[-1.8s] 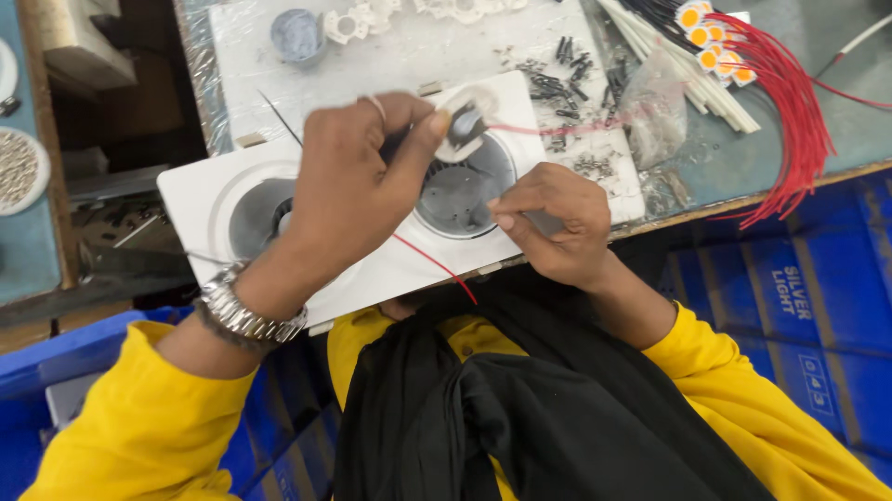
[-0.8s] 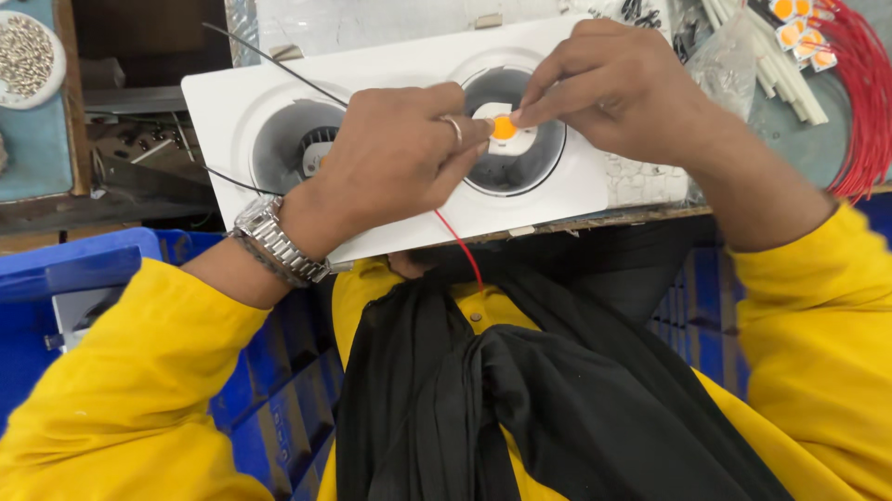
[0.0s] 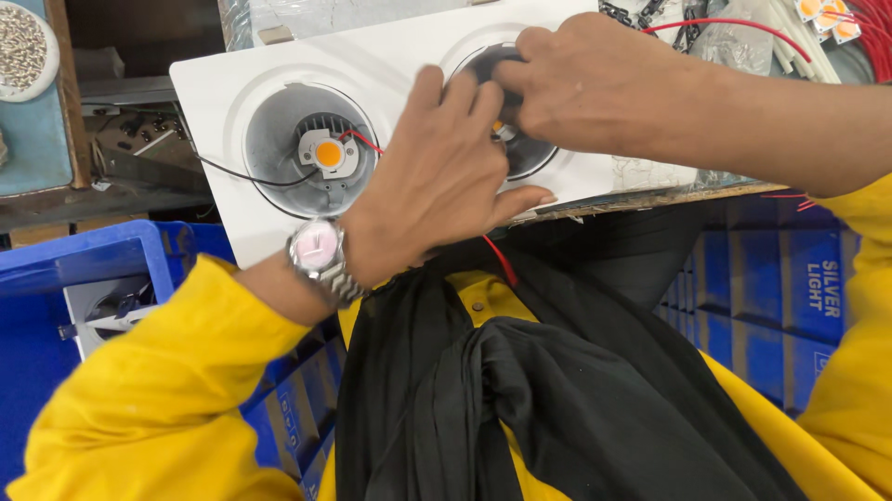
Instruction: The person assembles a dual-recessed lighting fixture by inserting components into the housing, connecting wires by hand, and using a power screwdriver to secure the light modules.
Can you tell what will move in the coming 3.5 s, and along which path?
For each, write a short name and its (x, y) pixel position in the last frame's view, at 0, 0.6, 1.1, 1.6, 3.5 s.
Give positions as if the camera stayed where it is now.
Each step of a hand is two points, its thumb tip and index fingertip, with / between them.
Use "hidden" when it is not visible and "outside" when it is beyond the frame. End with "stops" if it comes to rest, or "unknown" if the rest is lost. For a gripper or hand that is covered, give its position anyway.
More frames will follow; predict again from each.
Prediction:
LED module with white holder and red and black wires: (499, 127) (477, 122) stops
left hand: (551, 206)/(467, 162) (533, 226)/(475, 153) (496, 190)/(488, 138) (474, 210)/(499, 134) (475, 195)/(479, 178)
right hand: (559, 114)/(560, 101) (540, 110)/(531, 97) (707, 69)/(678, 44) (701, 84)/(687, 64) (577, 101)/(575, 73)

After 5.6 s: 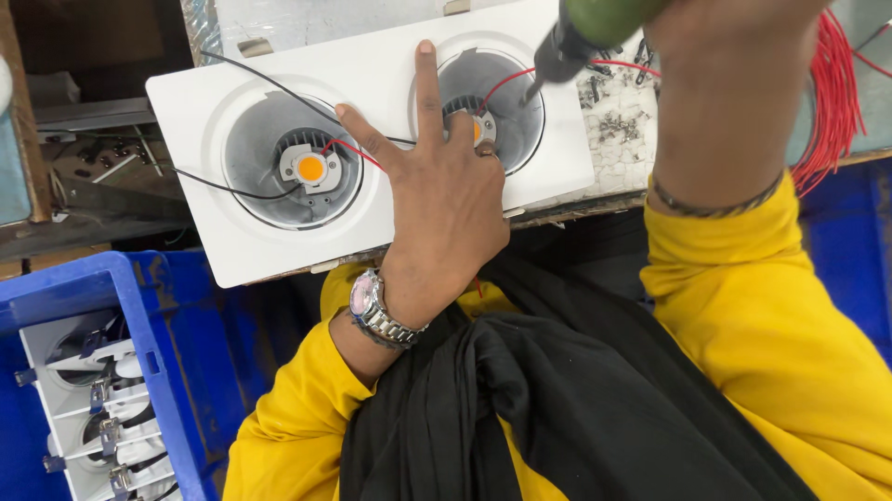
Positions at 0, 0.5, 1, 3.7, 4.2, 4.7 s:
left hand: (472, 193)/(474, 193) (470, 190)/(473, 192) (473, 193)/(473, 196) (504, 226)/(468, 178) (470, 165)/(445, 136) (445, 204)/(413, 120)

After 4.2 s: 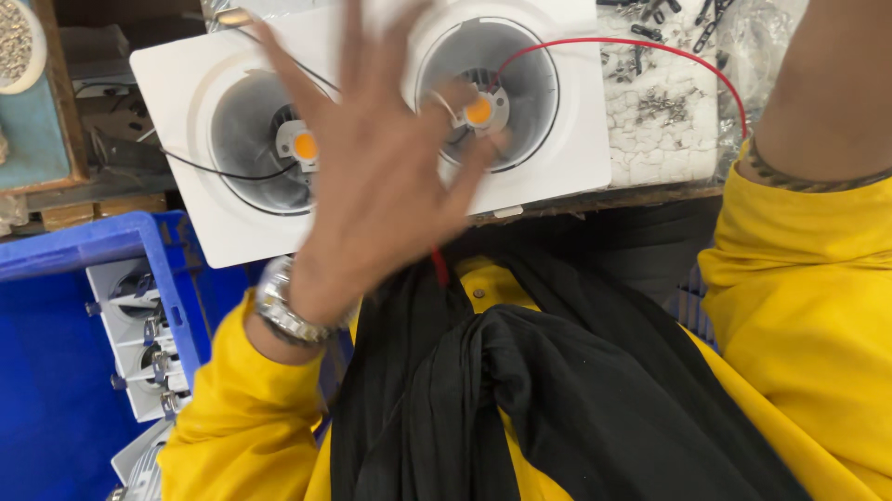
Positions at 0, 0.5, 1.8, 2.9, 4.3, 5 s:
left hand: (488, 149)/(463, 115) (459, 190)/(430, 95) (476, 212)/(436, 104) (480, 197)/(436, 92) stops

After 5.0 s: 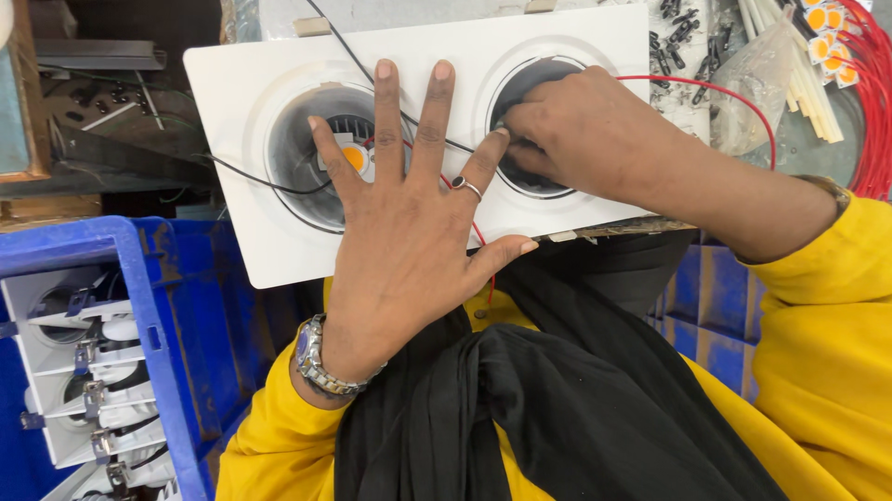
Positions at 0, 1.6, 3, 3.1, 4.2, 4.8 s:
green power screwdriver: hidden (736, 47) (711, 106) (710, 107) hidden hidden
left hand: (528, 242)/(496, 134) (513, 256)/(482, 113) (506, 256)/(493, 115) (504, 257)/(495, 116) (495, 263)/(495, 195) (464, 316)/(436, 278)
right hand: (515, 161)/(533, 141) outside/(796, 39) outside/(668, 66) outside/(649, 81) outside/(644, 47) (514, 158)/(536, 127)

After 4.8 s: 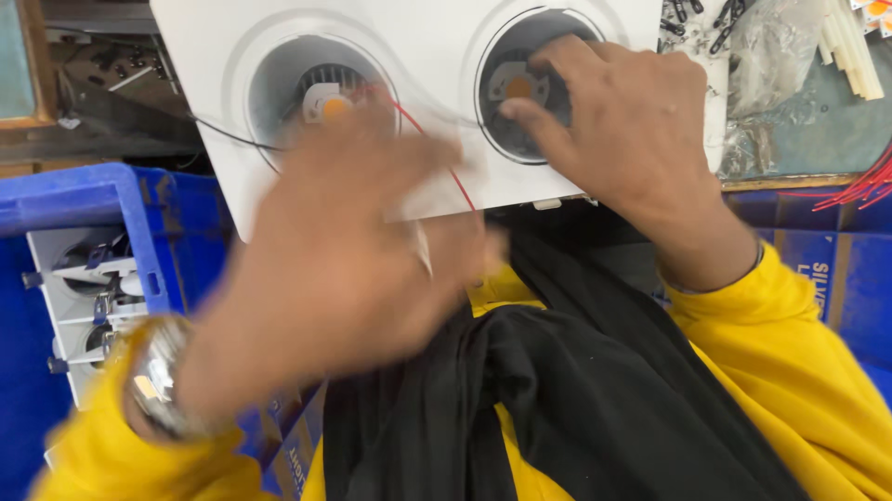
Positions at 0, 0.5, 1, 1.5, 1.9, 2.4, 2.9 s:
white dual-recessed light fixture housing: (428, 95) (428, 102) (458, 97) (463, 107) (465, 102) (437, 88) (420, 93)
LED module with white holder and red and black wires: (517, 88) hidden hidden hidden hidden hidden (503, 31)
left hand: (464, 259)/(437, 219) (528, 11)/outside unknown
right hand: (519, 104)/(543, 71) (519, 78)/(532, 62) (535, 90)/(558, 90) (527, 78)/(540, 35) (523, 63)/(534, 40) (569, 55)/(553, 11) (657, 184)/(654, 174)

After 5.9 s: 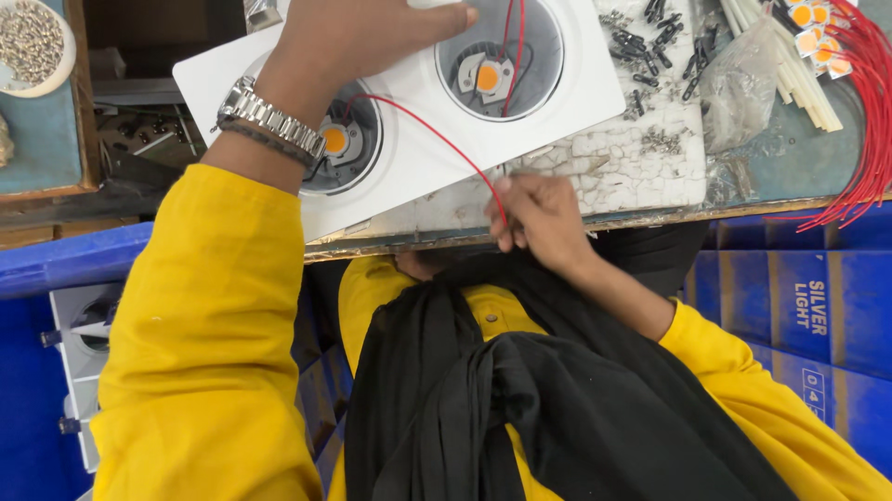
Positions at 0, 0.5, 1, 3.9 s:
right hand: (501, 191)/(494, 219) (510, 264)/(508, 265) (506, 137)/(501, 133) unknown

